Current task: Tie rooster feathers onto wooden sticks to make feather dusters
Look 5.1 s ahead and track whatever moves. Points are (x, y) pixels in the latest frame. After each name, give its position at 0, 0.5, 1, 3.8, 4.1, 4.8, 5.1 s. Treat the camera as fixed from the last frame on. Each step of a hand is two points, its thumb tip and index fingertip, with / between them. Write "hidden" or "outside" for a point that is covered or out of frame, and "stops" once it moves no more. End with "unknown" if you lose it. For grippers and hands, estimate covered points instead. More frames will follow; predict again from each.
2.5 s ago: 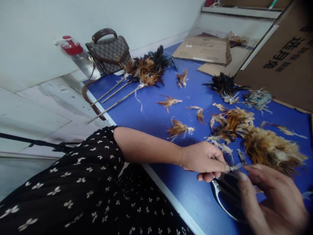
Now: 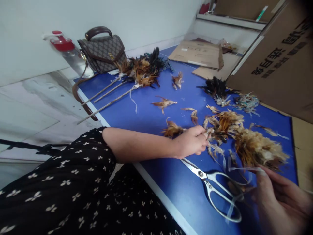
small brown feather bunch: (207, 135) (222, 167) (217, 171) (216, 166) (216, 167) (209, 175) (209, 175)
white plastic string: hidden (230, 170) hidden (235, 175) (236, 173) hidden hidden
left hand: (210, 135)/(209, 139) (224, 170)/(219, 171) (238, 180)/(218, 180) (225, 175)/(214, 174) (223, 174)/(214, 174) (230, 194)/(215, 182) (234, 191)/(218, 184)

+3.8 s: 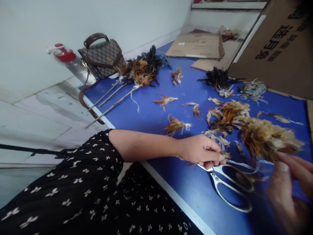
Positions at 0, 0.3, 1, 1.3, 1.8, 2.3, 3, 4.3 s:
small brown feather bunch: (221, 157) (221, 159) (214, 166) (214, 167) (214, 162) (214, 162) (210, 163) (210, 164)
left hand: (230, 166)/(220, 166) (229, 165)/(219, 165) (236, 184)/(220, 173) (241, 181)/(223, 175) (237, 165)/(227, 168) (239, 168)/(226, 167) (239, 169)/(223, 171) (237, 168)/(221, 169)

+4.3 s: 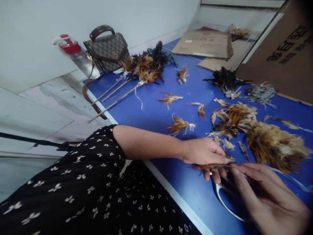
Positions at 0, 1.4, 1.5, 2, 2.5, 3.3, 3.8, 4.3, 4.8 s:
small brown feather bunch: (214, 166) (220, 164) (220, 164) (226, 168) (221, 169) (214, 166) (217, 166) (220, 168) (225, 172)
left hand: (243, 173)/(225, 172) (242, 168)/(230, 170) (242, 168)/(229, 170) (238, 181)/(228, 180) (256, 176)/(237, 185) (251, 174)/(235, 172) (249, 176)/(230, 170) (238, 187)/(229, 176) (222, 178)/(218, 177)
right hand: (234, 174)/(235, 172) (233, 172)/(238, 155) (233, 172)/(237, 154) (232, 174)/(235, 161) (236, 172)/(236, 172) (234, 173)/(240, 157) (234, 172)/(241, 156) (236, 175)/(234, 169) (236, 185)/(236, 185)

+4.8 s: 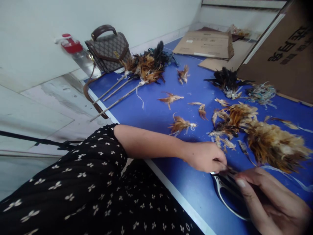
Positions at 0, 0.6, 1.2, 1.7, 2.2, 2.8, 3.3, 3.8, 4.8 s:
small brown feather bunch: (226, 171) (232, 159) (235, 165) (233, 157) (228, 169) (234, 157) (231, 156) (228, 158) (220, 167)
white plastic string: hidden (234, 160) (240, 163) (234, 161) (231, 172) (233, 161) (230, 159) (238, 162) (236, 163)
left hand: (223, 177)/(219, 176) (234, 161)/(229, 166) (234, 167)/(232, 173) (234, 162)/(235, 165) (221, 170)/(221, 175) (239, 162)/(238, 165) (232, 157)/(233, 163) (243, 158)/(237, 155) (243, 168)/(235, 161)
right hand: (237, 184)/(237, 183) (236, 173)/(235, 170) (237, 173)/(235, 170) (230, 171)/(227, 169) unknown

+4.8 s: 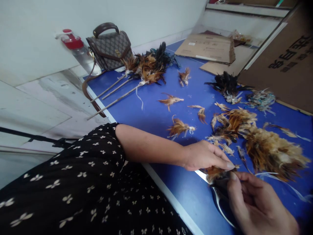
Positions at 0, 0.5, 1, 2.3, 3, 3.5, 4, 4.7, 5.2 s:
small brown feather bunch: (218, 173) (217, 173) (218, 175) (220, 176) (223, 174) (222, 177) (223, 177) (224, 188) (209, 189)
white plastic string: (234, 170) (234, 170) (234, 173) (237, 171) (244, 169) (241, 170) (240, 170) (230, 175) (233, 184)
left hand: (241, 176)/(232, 167) (245, 176)/(230, 170) (245, 177)/(231, 170) (243, 184)/(234, 172) (246, 177)/(234, 164) (250, 186)/(232, 168) (232, 180)/(231, 184) (229, 180)/(233, 183) (231, 198)/(226, 175)
right hand: (227, 179)/(234, 172) (226, 182)/(229, 174) (232, 182)/(238, 173) (235, 177)/(239, 171) (241, 176)/(247, 169) (238, 175)/(240, 171) (240, 174)/(243, 171) (231, 179)/(226, 175) (244, 190)/(245, 192)

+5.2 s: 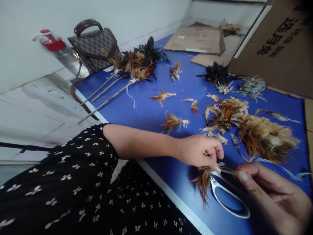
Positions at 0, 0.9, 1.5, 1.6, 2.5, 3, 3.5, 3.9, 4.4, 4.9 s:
small brown feather bunch: (204, 178) (217, 181) (220, 178) (220, 180) (213, 167) (212, 168) (214, 166) (208, 172) (204, 169) (197, 168)
white plastic string: (227, 171) (224, 156) (224, 155) (223, 155) (228, 156) (228, 156) (226, 151) (226, 156) (225, 156) (224, 154)
left hand: (225, 184)/(220, 163) (236, 180)/(224, 166) (230, 178)/(220, 160) (230, 179)/(220, 161) (233, 169)/(222, 163) (235, 170)/(221, 162) (231, 162)/(217, 155) (238, 180)/(219, 161) (230, 172)/(213, 158) (219, 169)/(215, 164)
right hand: (237, 175)/(240, 178) (233, 172)/(233, 165) (227, 167)/(226, 158) (226, 165)/(224, 155) (227, 160)/(225, 155) (229, 163)/(230, 164) (229, 165)/(229, 166) (225, 167)/(231, 177) (225, 166)/(230, 179) (223, 169)/(220, 169)

